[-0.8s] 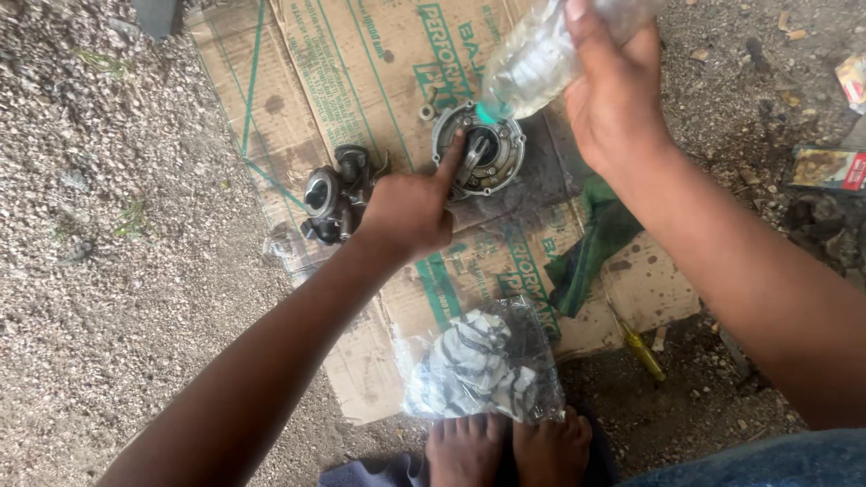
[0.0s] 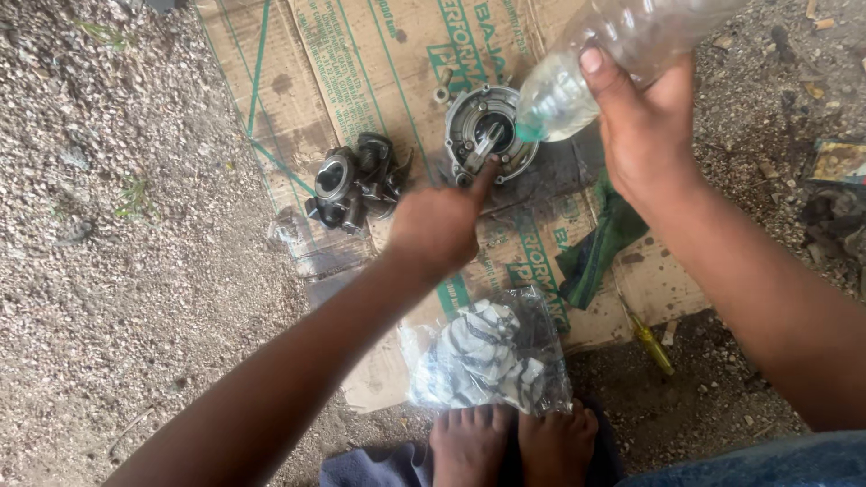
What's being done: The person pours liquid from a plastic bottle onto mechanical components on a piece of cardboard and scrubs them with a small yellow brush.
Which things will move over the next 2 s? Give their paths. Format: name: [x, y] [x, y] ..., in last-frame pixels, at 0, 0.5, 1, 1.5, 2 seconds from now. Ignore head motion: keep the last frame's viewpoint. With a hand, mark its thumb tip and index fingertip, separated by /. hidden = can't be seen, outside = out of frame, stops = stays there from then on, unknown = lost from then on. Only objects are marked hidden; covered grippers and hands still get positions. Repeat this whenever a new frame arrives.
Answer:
clear plastic bottle with green cap: [616, 57] [590, 64] [630, 54] [594, 55] [599, 61]
left hand: [465, 228]/[492, 156] [472, 242]/[490, 156] [491, 231]/[496, 154] [480, 223]/[504, 139] [528, 228]/[497, 134]
right hand: [593, 60]/[629, 11] [589, 53]/[615, 6] [621, 45]/outside [608, 34]/outside [601, 36]/outside

